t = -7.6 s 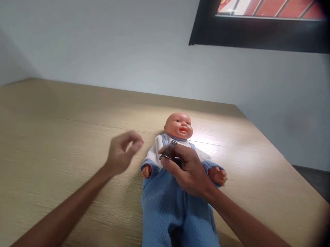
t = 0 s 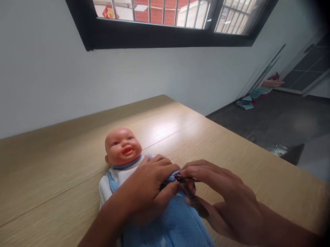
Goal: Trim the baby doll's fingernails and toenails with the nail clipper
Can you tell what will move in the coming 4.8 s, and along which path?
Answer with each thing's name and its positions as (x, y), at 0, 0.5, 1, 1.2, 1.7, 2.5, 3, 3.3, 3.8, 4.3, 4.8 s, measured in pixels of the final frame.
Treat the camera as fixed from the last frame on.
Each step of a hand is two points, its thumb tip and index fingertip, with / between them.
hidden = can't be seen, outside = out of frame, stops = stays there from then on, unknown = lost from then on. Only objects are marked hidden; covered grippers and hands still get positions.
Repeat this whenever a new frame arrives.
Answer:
metal nail clipper: (189, 189) (190, 195) (193, 196) (216, 195) (202, 203) (196, 205) (215, 199) (208, 210) (200, 205) (214, 195) (215, 213)
baby doll in blue overalls: (147, 206) (147, 211) (149, 214) (150, 214) (153, 214) (152, 214) (151, 216) (151, 215) (151, 217) stops
left hand: (182, 183)/(184, 190) (182, 184)/(183, 193) (185, 184)/(184, 191) (189, 185)/(190, 193) (189, 181)/(184, 191) (188, 182)/(185, 190) (192, 184)/(189, 193) (191, 185)/(185, 192) (191, 185)/(183, 191) (192, 186)/(186, 190) (189, 192)/(184, 192)
right hand: (192, 190)/(182, 177) (195, 191)/(180, 177) (196, 196)/(195, 189) (207, 199)/(226, 181) (200, 203)/(204, 192) (198, 204)/(193, 190) (203, 196)/(212, 185) (201, 212)/(211, 206) (198, 204)/(200, 204) (203, 201)/(218, 190) (203, 217)/(220, 209)

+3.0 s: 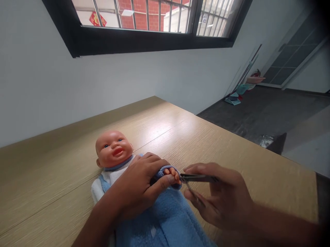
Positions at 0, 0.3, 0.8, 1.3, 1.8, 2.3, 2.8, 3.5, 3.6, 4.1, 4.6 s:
metal nail clipper: (195, 183) (186, 192) (183, 191) (193, 180) (195, 195) (189, 200) (180, 203) (184, 196) (202, 190) (195, 195) (194, 194)
baby doll in blue overalls: (142, 207) (142, 207) (142, 208) (143, 208) (143, 210) (144, 213) stops
left hand: (177, 174)/(177, 183) (177, 175)/(173, 183) (177, 175)/(171, 183) (178, 176)/(174, 181) (177, 182)/(173, 183) (179, 179)/(176, 181) (177, 179)/(175, 181) (176, 180)/(173, 182) (176, 184)/(174, 183) (180, 183)/(176, 180) (181, 184)/(173, 182)
right hand: (186, 183)/(190, 171) (183, 195)/(188, 187) (182, 190)/(182, 190) (186, 187)/(195, 174) (186, 201)/(197, 190) (184, 199)/(188, 201) (181, 200)/(178, 204) (189, 198)/(183, 179) (194, 192)/(201, 172) (192, 200)/(202, 187) (190, 198)/(198, 187)

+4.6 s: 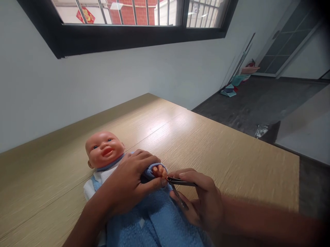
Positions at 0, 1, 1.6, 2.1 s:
metal nail clipper: (178, 186) (141, 210) outside (69, 234)
baby doll in blue overalls: (133, 207) (127, 233) (123, 223) (122, 223)
left hand: (168, 177)/(162, 176) outside/(96, 228) outside/(91, 245) outside/(102, 229)
right hand: (176, 190)/(179, 179) (131, 231)/(115, 191) (63, 244)/(40, 229) (76, 238)/(61, 226)

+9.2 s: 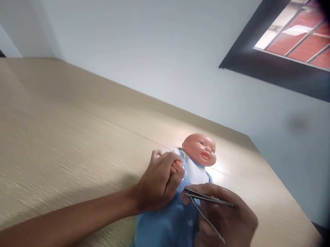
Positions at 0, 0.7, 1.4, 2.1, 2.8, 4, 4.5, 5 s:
metal nail clipper: (205, 204) (199, 174) (195, 185) (186, 183) (190, 185) (271, 243) hidden hidden
baby doll in blue overalls: (180, 206) (183, 202) (184, 204) (183, 204) (183, 204) (188, 216) outside outside
left hand: (180, 167)/(181, 169) (183, 164)/(186, 162) (183, 167)/(186, 167) (182, 170)/(186, 167) (179, 171)/(186, 168) (175, 170)/(181, 165) (147, 231)/(168, 210) outside
right hand: (204, 217)/(213, 189) (206, 180)/(195, 165) (207, 197)/(194, 186) (214, 207)/(188, 202) (198, 195)/(192, 193) outside unknown

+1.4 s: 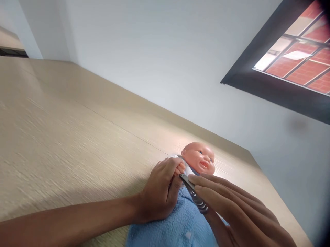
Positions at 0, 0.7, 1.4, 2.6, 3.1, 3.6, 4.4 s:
metal nail clipper: (192, 189) (183, 185) (187, 189) (259, 242) hidden hidden hidden
baby doll in blue overalls: (179, 211) (178, 212) (179, 211) (183, 224) outside outside outside
left hand: (181, 173)/(184, 173) (180, 175)/(184, 172) (177, 176)/(184, 174) (173, 175)/(179, 171) (141, 235)/(163, 215) unknown
right hand: (203, 203)/(190, 190) (209, 210)/(183, 204) (194, 200)/(188, 197) outside unknown

